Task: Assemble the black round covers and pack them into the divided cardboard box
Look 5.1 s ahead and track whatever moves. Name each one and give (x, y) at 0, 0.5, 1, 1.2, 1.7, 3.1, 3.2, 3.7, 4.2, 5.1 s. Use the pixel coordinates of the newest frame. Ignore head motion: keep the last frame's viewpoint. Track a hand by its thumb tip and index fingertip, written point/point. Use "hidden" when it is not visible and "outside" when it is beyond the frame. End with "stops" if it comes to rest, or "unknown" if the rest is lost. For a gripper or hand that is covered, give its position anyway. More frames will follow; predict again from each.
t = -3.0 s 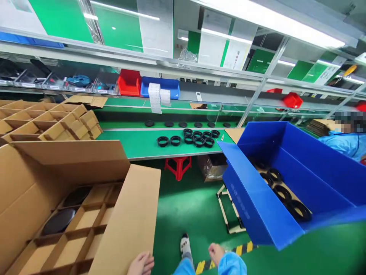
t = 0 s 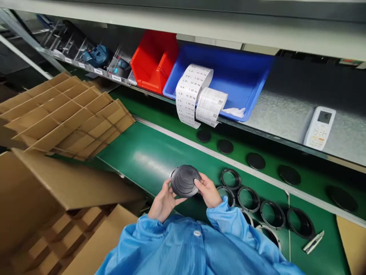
black round vent cover: (185, 181) (187, 225) (189, 225) (185, 215) (172, 196) (176, 160) stops
black round vent cover: (204, 135) (204, 135) (204, 135) (204, 135) (204, 135) (189, 147) (188, 148) (187, 191) (193, 211) (193, 208)
left hand: (168, 183)/(175, 180) (163, 203)/(186, 198) (165, 202)/(190, 199) (165, 196)/(185, 194) (165, 187)/(179, 187) (167, 162)/(162, 160) (170, 160)/(168, 157) (172, 178)/(191, 178) (178, 197)/(199, 196) (191, 190)/(202, 197)
right hand: (194, 181)/(192, 174) (198, 209)/(190, 201) (206, 203)/(187, 202) (198, 208)/(186, 197) (173, 212)/(174, 181) unknown

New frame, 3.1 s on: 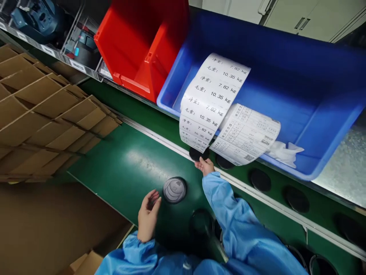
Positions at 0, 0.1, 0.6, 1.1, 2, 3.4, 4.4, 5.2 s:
black round vent cover: (193, 169) (191, 171) (191, 252) outside (198, 271) (183, 204) stops
black round vent cover: (225, 162) (225, 162) (225, 162) (225, 162) (225, 162) hidden outside (207, 268)
black plastic ring: (202, 223) (202, 223) (202, 223) (202, 223) (202, 223) (186, 207) hidden hidden
left hand: (163, 197)/(157, 191) (167, 201)/(165, 190) (171, 244)/(198, 234) outside/(211, 273) (197, 250)/(210, 252) (176, 213)/(170, 221) (187, 270)/(213, 252) (198, 248)/(216, 248)

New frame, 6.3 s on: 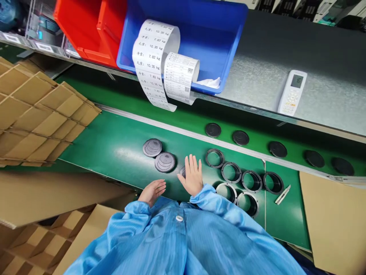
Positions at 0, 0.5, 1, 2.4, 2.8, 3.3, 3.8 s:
black round vent cover: (165, 162) (165, 162) (143, 157) (123, 157) stops
black round vent cover: (185, 173) (186, 169) (165, 161) (148, 156) stops
black round vent cover: (213, 130) (213, 130) hidden (165, 183) (175, 182) (211, 154) (179, 157)
black plastic ring: (214, 158) (214, 158) (214, 158) (214, 158) (214, 158) (214, 158) (180, 156)
left hand: (163, 179)/(164, 180) (187, 179)/(190, 171) (165, 169)/(169, 163) (153, 173)/(167, 164) (174, 172)/(183, 171) (164, 173)/(170, 174) (167, 168)/(168, 168)
right hand: (179, 174)/(186, 158) (197, 141)/(199, 136) unknown

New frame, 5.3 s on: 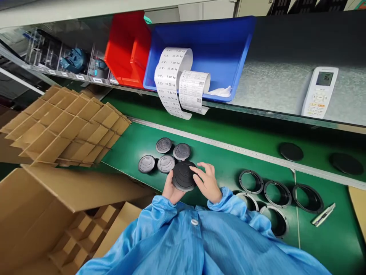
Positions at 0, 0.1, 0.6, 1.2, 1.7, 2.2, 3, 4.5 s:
black round vent cover: (184, 176) (184, 180) (186, 186) (239, 177) (226, 167) (211, 159) (197, 152) (197, 152)
black round vent cover: (290, 151) (290, 151) (290, 151) (290, 151) (290, 151) (290, 151) (215, 146) (245, 203)
black plastic ring: (250, 182) (250, 182) (250, 182) (250, 182) (227, 170) hidden hidden hidden
left hand: (174, 170)/(183, 165) (175, 175)/(184, 167) (173, 182)/(185, 173) (199, 181)/(203, 179) (194, 180)/(197, 180) (208, 171)/(208, 168) (204, 151)/(203, 147) (208, 188)/(213, 189)
right hand: (196, 175)/(192, 168) (193, 178)/(188, 174) (193, 195)/(185, 182) (228, 185)/(240, 167) (217, 171)/(228, 157) (212, 159)/(215, 149) (217, 150)/(216, 155) (237, 215)/(241, 187)

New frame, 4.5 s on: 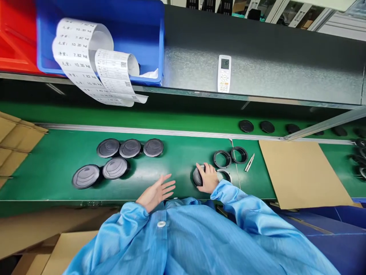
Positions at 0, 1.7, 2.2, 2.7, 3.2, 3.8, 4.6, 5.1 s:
black round vent cover: (200, 176) hidden hidden (150, 164) stops
black round vent cover: (246, 126) hidden (151, 160) (150, 178) (156, 182) (187, 165) (194, 143) (192, 148)
black plastic ring: (222, 159) (222, 159) (222, 159) (222, 159) (222, 159) (222, 159) (195, 146) hidden

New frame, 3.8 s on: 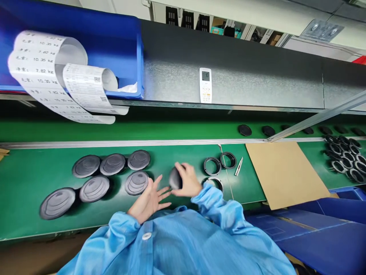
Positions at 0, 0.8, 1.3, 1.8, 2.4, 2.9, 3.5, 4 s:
black round vent cover: (177, 178) (184, 151) (182, 156) (162, 154) (159, 158) (157, 161) stops
black round vent cover: (245, 130) (245, 130) (245, 130) (213, 143) (148, 169) (146, 185) (202, 179) (198, 173)
black plastic ring: (212, 166) (184, 156) hidden hidden hidden hidden hidden hidden
black plastic ring: (212, 185) (212, 185) (212, 185) (212, 185) (212, 185) (212, 185) (212, 185) (196, 175)
left hand: (151, 177)/(163, 177) (158, 177)/(160, 177) (182, 171)/(188, 163) (171, 160)/(169, 155) (123, 158)/(143, 151) (114, 175)/(144, 166) (157, 175)/(164, 176) (150, 184)/(157, 184)
right hand: (175, 193)/(179, 164) (175, 156)/(181, 143) unknown

